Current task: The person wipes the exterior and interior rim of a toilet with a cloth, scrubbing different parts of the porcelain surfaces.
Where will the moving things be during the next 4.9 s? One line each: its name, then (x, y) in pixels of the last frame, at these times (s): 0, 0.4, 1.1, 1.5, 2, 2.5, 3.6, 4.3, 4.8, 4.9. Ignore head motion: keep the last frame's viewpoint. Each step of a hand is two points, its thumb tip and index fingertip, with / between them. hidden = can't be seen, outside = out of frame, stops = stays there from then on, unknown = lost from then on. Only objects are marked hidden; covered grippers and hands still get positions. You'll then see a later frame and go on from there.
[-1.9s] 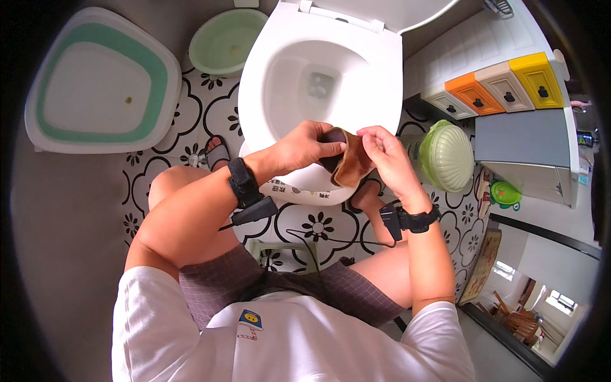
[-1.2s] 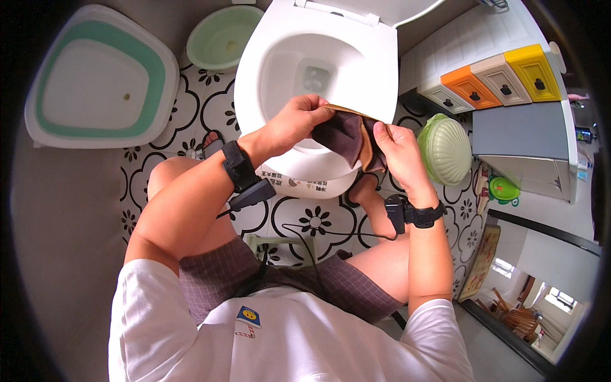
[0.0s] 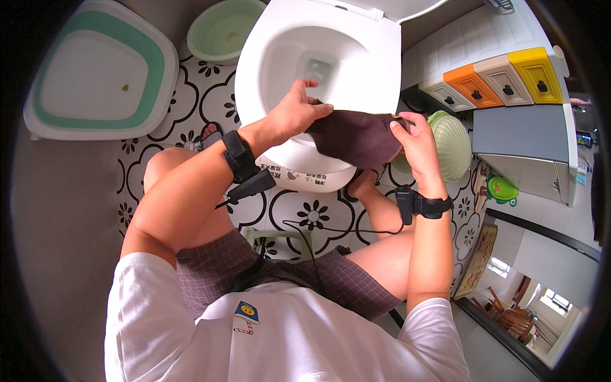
dark brown cleaning cloth: (357, 137) (362, 122) (353, 141) (350, 135) (345, 128) (357, 123) (376, 42) (371, 121) (367, 126) (377, 110)
left hand: (329, 100)/(319, 93) (324, 117)/(328, 103) (322, 126)/(318, 112) (300, 96)/(294, 84) (329, 82)/(317, 69) (239, 75)/(219, 72) (256, 92)/(253, 83) (265, 90)/(264, 81) stops
right hand: (396, 119)/(398, 118) (384, 135)/(390, 108) (381, 142)/(387, 144) (350, 123)/(398, 127) (340, 125)/(390, 126) (359, 121)/(397, 124) (365, 51)/(373, 21) (365, 120)/(391, 99) (367, 122)/(386, 96) (376, 106)/(395, 83)

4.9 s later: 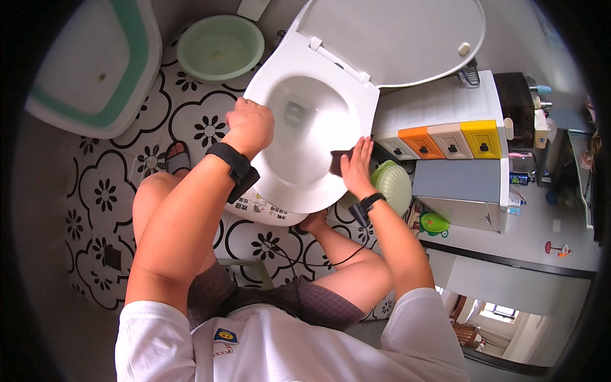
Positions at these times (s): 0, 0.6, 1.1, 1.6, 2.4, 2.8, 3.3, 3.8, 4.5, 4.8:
dark brown cleaning cloth: (344, 159) (342, 173) (290, 195) (260, 190) (253, 137) (254, 95) (286, 63) (339, 96) (298, 63) (304, 60)
left hand: (259, 129)/(257, 118) (257, 125)/(256, 117) (253, 124)/(254, 116) (239, 128)/(242, 123) (266, 147)/(224, 133) (254, 106)/(232, 77) (280, 75)/(281, 34) (332, 95)/(351, 78) (313, 61)/(298, 31) (312, 52)/(278, 34)
right hand: (344, 156)/(363, 138) (334, 177)/(344, 151) (281, 198)/(295, 172) (257, 184)/(278, 161) (326, 149)/(330, 138) (386, 149)/(374, 138) (405, 158)/(394, 149) (408, 155)/(397, 146) (408, 151)/(397, 144) (411, 149)/(400, 142)

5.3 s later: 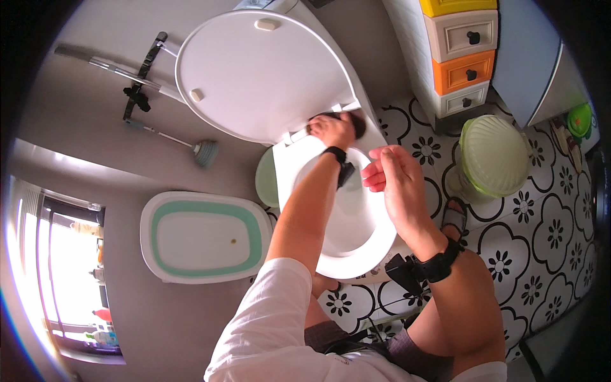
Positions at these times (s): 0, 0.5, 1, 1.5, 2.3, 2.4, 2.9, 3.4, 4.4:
dark brown cleaning cloth: (346, 123) (315, 139) (351, 129) (356, 128) (302, 151) (308, 147) (333, 135) (343, 131) (369, 131)
left hand: (342, 116)/(311, 116) (310, 130)/(295, 129) (364, 130)/(342, 110) (363, 130)/(344, 109) (299, 142)/(276, 144) (308, 139)/(284, 138) (338, 126)/(315, 118) (358, 138)/(342, 116) (392, 163)/(391, 140)
right hand: (383, 150)/(369, 159) (374, 156)/(360, 164) (373, 151)/(360, 160) (375, 150)/(363, 159) (360, 152)/(348, 162) (363, 151)/(350, 161) (376, 143)/(363, 151) (378, 142)/(364, 152) (394, 133)/(379, 140)

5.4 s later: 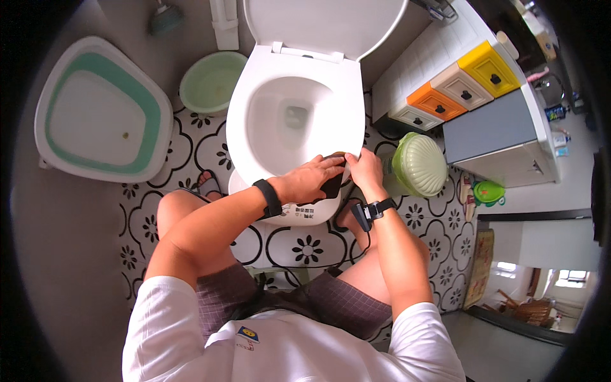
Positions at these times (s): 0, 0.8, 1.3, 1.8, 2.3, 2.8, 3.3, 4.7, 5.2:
dark brown cleaning cloth: (330, 179) (344, 153) (356, 139) (352, 97) (361, 114) (329, 184) (334, 161) (258, 125) (272, 80)
left hand: (323, 195)/(343, 170) (255, 94)/(240, 90) (248, 127)/(241, 115) (252, 133)/(242, 114) (251, 132)/(245, 118) (249, 136)/(241, 115) (246, 133)/(246, 124) (214, 123)/(220, 120) (206, 116)/(212, 113)
right hand: (348, 153)/(356, 153) (354, 148)/(364, 145) (347, 137)/(372, 135) (345, 98)/(372, 78) (356, 121)/(378, 101) (320, 185)/(353, 172) (326, 177)/(328, 159) (248, 139)/(270, 118) (260, 86)/(266, 99)

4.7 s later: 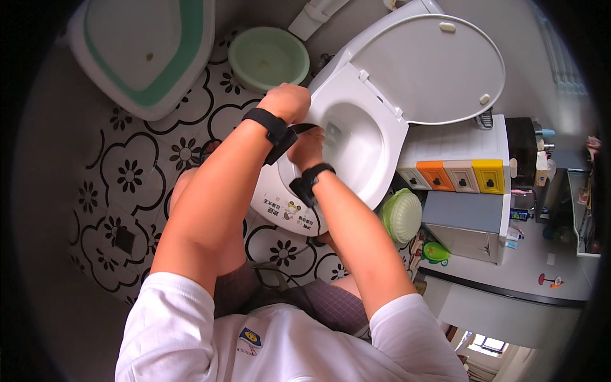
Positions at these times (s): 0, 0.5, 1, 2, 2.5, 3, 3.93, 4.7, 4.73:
dark brown cleaning cloth: (304, 129) (328, 92) (296, 158) (376, 151) (363, 186) (376, 188) (327, 79) (381, 155) (382, 152)
left hand: (288, 113)/(291, 112) (286, 103)/(289, 101) (290, 122)/(293, 113) (295, 154)/(300, 115) (298, 153)/(301, 105) (298, 153)/(302, 105) (293, 145)/(296, 116) (290, 151)/(295, 117) (291, 151)/(296, 118)
right hand: (289, 137)/(317, 128) (315, 92)/(311, 105) (288, 166)/(310, 157) (380, 164)/(377, 152) (362, 200)/(366, 182) (358, 189)/(387, 193) (334, 106)/(327, 82) (368, 165)/(391, 150) (370, 162)/(393, 147)

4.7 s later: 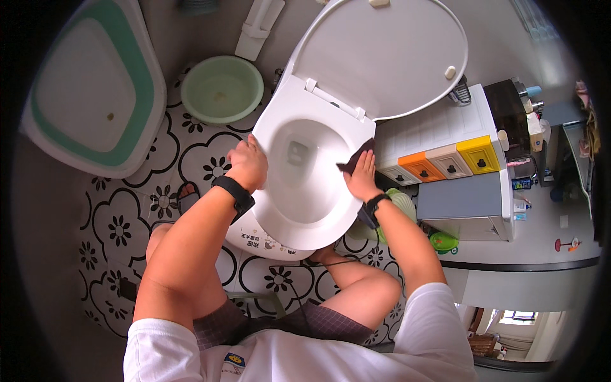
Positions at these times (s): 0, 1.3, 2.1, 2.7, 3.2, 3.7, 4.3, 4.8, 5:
dark brown cleaning cloth: (356, 159) (312, 89) (355, 143) (350, 118) (353, 116) (337, 106) (347, 125) (343, 203) (343, 210)
right hand: (345, 172)/(366, 151) (297, 100)/(315, 88) (350, 152)/(363, 135) (341, 125)/(355, 114) (344, 126)/(357, 115) (319, 114)/(340, 105) (342, 138)/(352, 119) (336, 217)/(352, 196) (336, 223)/(351, 204)

